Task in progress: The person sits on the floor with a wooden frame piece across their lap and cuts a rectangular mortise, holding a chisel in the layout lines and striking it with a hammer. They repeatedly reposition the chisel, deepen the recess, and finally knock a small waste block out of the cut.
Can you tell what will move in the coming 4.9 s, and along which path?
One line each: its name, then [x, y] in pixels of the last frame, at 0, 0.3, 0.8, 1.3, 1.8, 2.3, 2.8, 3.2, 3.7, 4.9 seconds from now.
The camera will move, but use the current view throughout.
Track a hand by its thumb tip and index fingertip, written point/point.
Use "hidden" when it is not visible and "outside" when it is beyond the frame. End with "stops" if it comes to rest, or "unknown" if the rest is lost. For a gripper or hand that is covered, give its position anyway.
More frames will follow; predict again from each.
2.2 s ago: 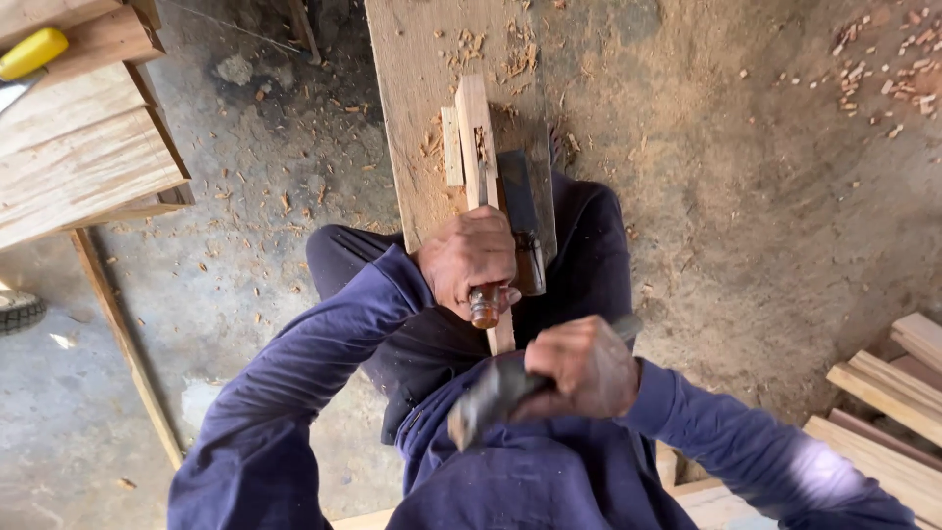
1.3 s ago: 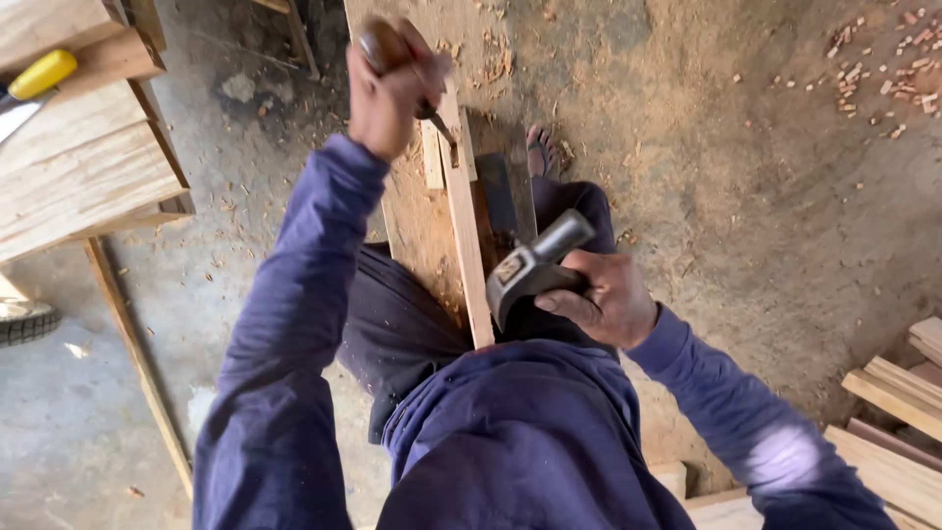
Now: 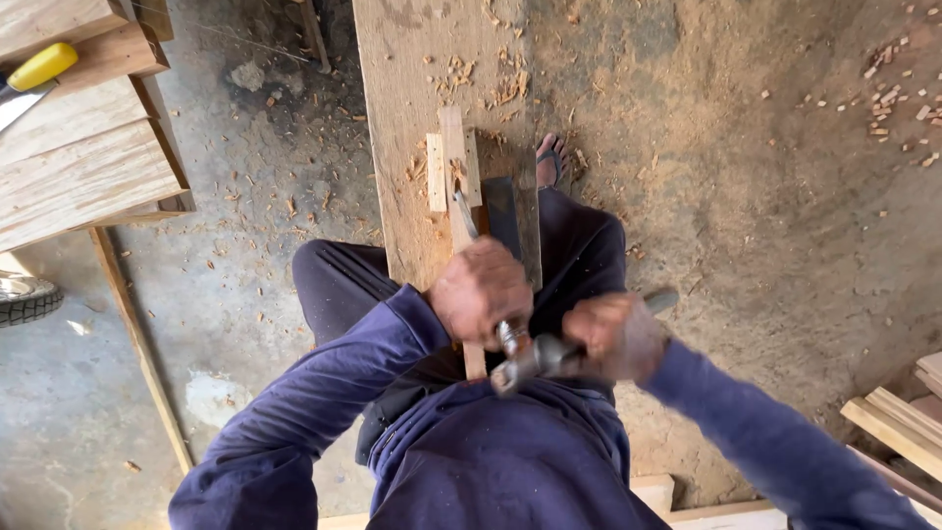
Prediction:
wooden-handled chisel: [490, 280] [482, 271] [477, 263] [446, 229] [449, 274] [449, 279] [455, 279] [458, 277] [461, 261] [383, 222]
claw hammer: [559, 350] [545, 342] [537, 336] [543, 359] [506, 419] [493, 454] [495, 377] [502, 411] [515, 407] [561, 328]
left hand: [512, 334]/[519, 305] [500, 338]/[507, 311] [477, 322]/[490, 292] [501, 246]/[467, 231] [498, 311]/[467, 301] [492, 316]/[464, 310] [482, 321]/[472, 309] [485, 316]/[479, 305] [481, 310]/[484, 292] [452, 213]/[445, 157]
right hand: [553, 377]/[572, 354] [548, 393]/[572, 374] [532, 357]/[561, 356] [528, 388]/[523, 368] [484, 455]/[491, 412] [471, 442]/[497, 417] [484, 398]/[516, 380] [490, 414]/[516, 385] [498, 396]/[524, 363] [554, 348]/[585, 365]

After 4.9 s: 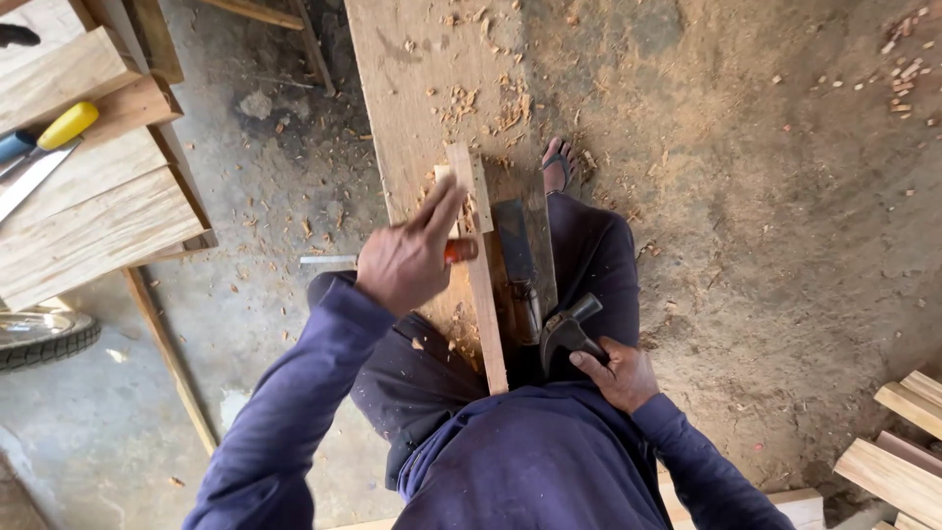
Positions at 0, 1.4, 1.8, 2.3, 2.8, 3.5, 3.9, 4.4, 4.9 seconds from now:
wooden-handled chisel: [397, 256] [566, 275] [564, 272] [558, 256] [538, 242] [488, 298] [543, 346] [555, 270] [552, 269]
claw hammer: [578, 339] [670, 340] [690, 343] [763, 398] [685, 362] [661, 357] [713, 376] [729, 361] [745, 389]
left hand: [465, 241]/[454, 186] [614, 312]/[614, 288] [616, 316]/[622, 281] [601, 295]/[599, 268] [580, 277]/[572, 240] [530, 305]/[506, 296] [606, 392]/[575, 369] [603, 318]/[594, 290] [599, 315]/[592, 286]
right hand: [574, 361]/[604, 373] [664, 352]/[651, 355] [691, 357]/[668, 357] [694, 439]/[698, 379] [673, 378]/[674, 348] [641, 354]/[622, 368] [675, 413]/[655, 382] [711, 397]/[666, 386] [710, 411]/[672, 387]

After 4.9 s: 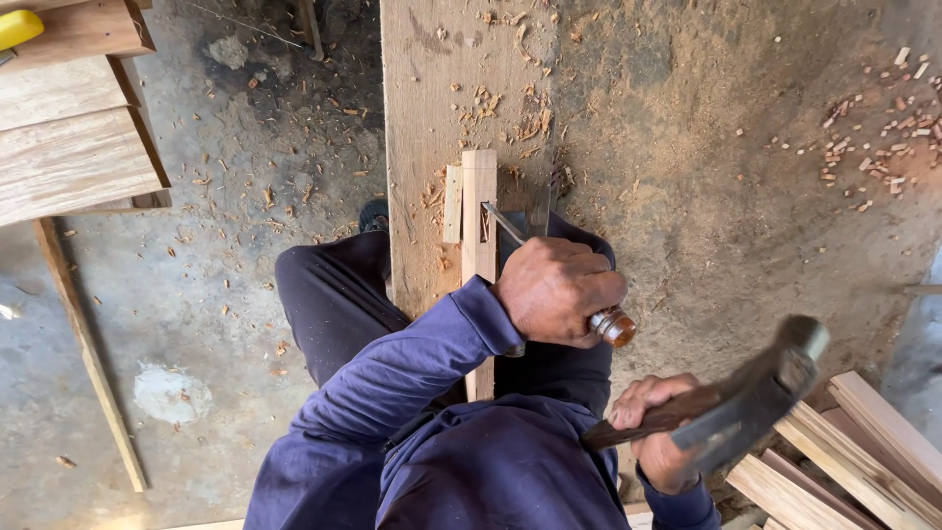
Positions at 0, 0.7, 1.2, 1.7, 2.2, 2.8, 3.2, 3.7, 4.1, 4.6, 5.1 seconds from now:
wooden-handled chisel: [559, 274] [549, 279] [545, 276] [542, 336] [402, 213] [391, 207] [435, 233] [446, 235] [454, 236] [463, 238] [453, 135]
claw hammer: [721, 403] [652, 325] [654, 308] [716, 412] [702, 393] [695, 394] [606, 290] [483, 328] [484, 321] [575, 319] [629, 370]
left hand: [600, 324]/[601, 296] [592, 325]/[598, 286] [579, 320]/[584, 285] [595, 365]/[580, 348] [428, 194]/[412, 194] [404, 185]/[388, 186] [479, 218]/[456, 222] [502, 249]/[470, 221] [494, 217]/[484, 208] [502, 235]/[487, 236] [496, 31]/[474, 62]
right hand: [691, 423]/[651, 396] [648, 379]/[662, 366] [641, 368]/[651, 371] [698, 434]/[654, 413] [695, 428]/[647, 402] [686, 429]/[642, 402] [622, 365]/[619, 350] [526, 408]/[560, 363] [533, 415]/[566, 360] [577, 396]/[572, 380] [632, 392]/[600, 395]

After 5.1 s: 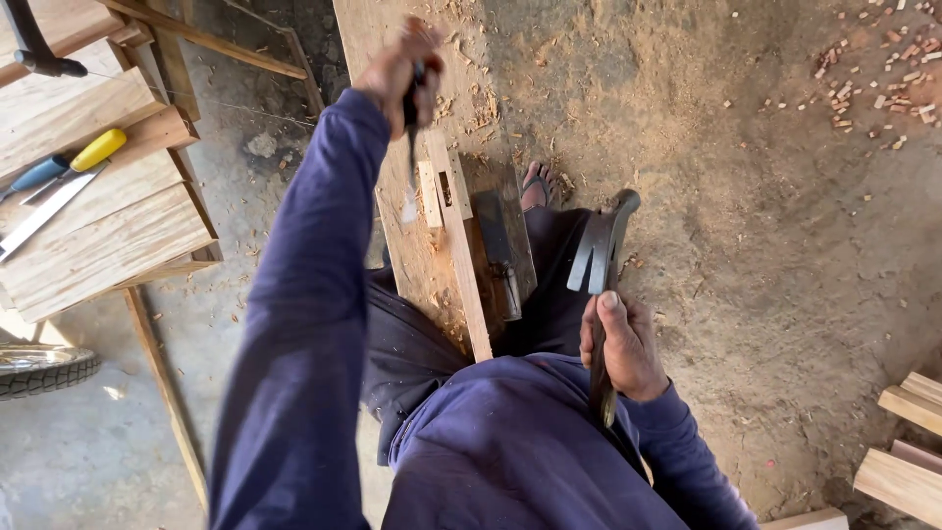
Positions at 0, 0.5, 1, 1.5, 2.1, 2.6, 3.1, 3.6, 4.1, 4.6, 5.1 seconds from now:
wooden-handled chisel: [414, 110] [491, 262] [484, 270] [456, 267] [460, 256] [429, 171] [478, 257] [473, 255] [466, 252] [390, 154] [399, 260]
claw hammer: [606, 280] [628, 318] [548, 350] [483, 407] [505, 360] [528, 330] [577, 394] [561, 397] [522, 333] [540, 317] [550, 342]
left hand: [424, 20]/[416, 49] [525, 304]/[526, 289] [513, 307]/[518, 287] [493, 302]/[470, 286] [480, 300]/[477, 273] [473, 173]/[451, 174] [509, 281]/[497, 271] [499, 286]/[493, 270] [486, 297]/[488, 266] [429, 149]/[417, 158] [429, 249]/[408, 253]
right hand: [609, 294]/[590, 317] [594, 360]/[604, 346] [547, 392]/[553, 376] [479, 438]/[511, 397] [509, 363]/[546, 342] [529, 360]/[551, 351] [566, 403]/[567, 381] [552, 385]/[557, 357] [520, 349]/[544, 327] [539, 346]/[560, 347] [538, 377]/[543, 367]

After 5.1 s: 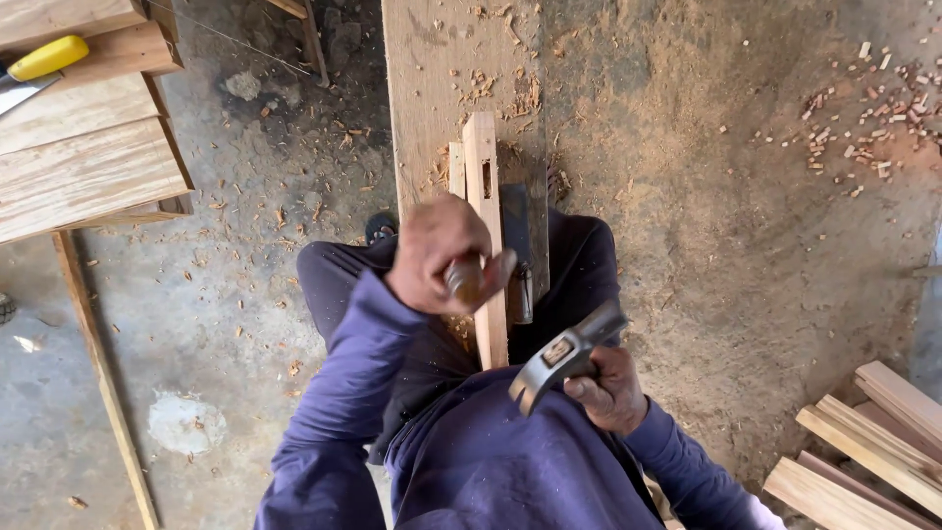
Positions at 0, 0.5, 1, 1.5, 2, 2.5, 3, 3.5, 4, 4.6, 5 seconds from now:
wooden-handled chisel: [461, 269] [420, 240] [547, 243] [564, 228] [555, 206] [551, 188] [546, 106] [449, 102] [413, 125] [480, 171] [458, 156]
claw hammer: [577, 359] [604, 335] [627, 345] [647, 349] [703, 314] [637, 260] [651, 300] [661, 328] [657, 333] [664, 217] [592, 236]
left hand: [494, 261]/[471, 264] [456, 231]/[478, 181] [585, 284]/[587, 257] [602, 273]/[606, 240] [590, 229]/[589, 198] [602, 197]/[573, 182] [592, 107]/[586, 85] [488, 51]/[463, 75] [423, 79]/[407, 98] [532, 151]/[502, 157] [517, 181]/[489, 163]
right hand: [566, 394]/[564, 382] [601, 365]/[582, 369] [621, 368]/[601, 372] [642, 373]/[617, 363] [649, 320]/[643, 318] [622, 270]/[618, 291] [667, 330]/[622, 333] [673, 362]/[621, 367] [667, 372]/[620, 375] [655, 284]/[626, 273] [598, 281]/[587, 297]

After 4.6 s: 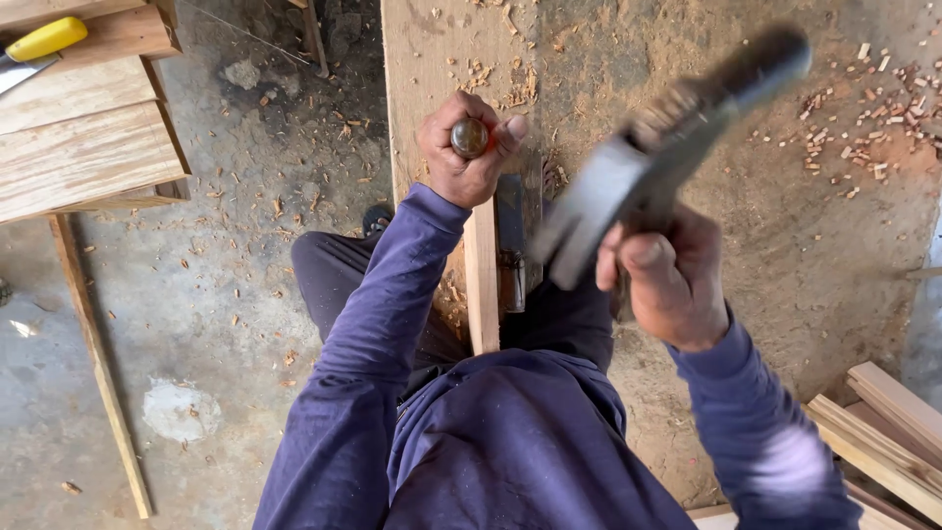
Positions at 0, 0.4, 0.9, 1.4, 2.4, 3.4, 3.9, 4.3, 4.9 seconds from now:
wooden-handled chisel: [469, 143] [447, 122] [550, 234] [466, 99] hidden [498, 134] [503, 244] [491, 234] [483, 223]
claw hammer: [651, 184] [581, 210] [669, 349] [641, 304] [550, 139] [573, 205] [528, 342] [503, 337] [481, 328]
left hand: [522, 123]/[492, 130] [506, 149]/[478, 132] [598, 264]/[596, 249] [525, 94]/[486, 92] [540, 125]/[537, 91] [518, 148]/[520, 135] [546, 280]/[531, 263] [537, 249]/[513, 247] [524, 230]/[497, 236]
right hand: [640, 248]/[612, 244] [586, 255]/[574, 274] [639, 378]/[621, 372] [627, 343]/[599, 338] [568, 180]/[567, 209] [584, 251]/[574, 265] [540, 367]/[548, 360] [527, 365]/[540, 344] [506, 349]/[541, 338]

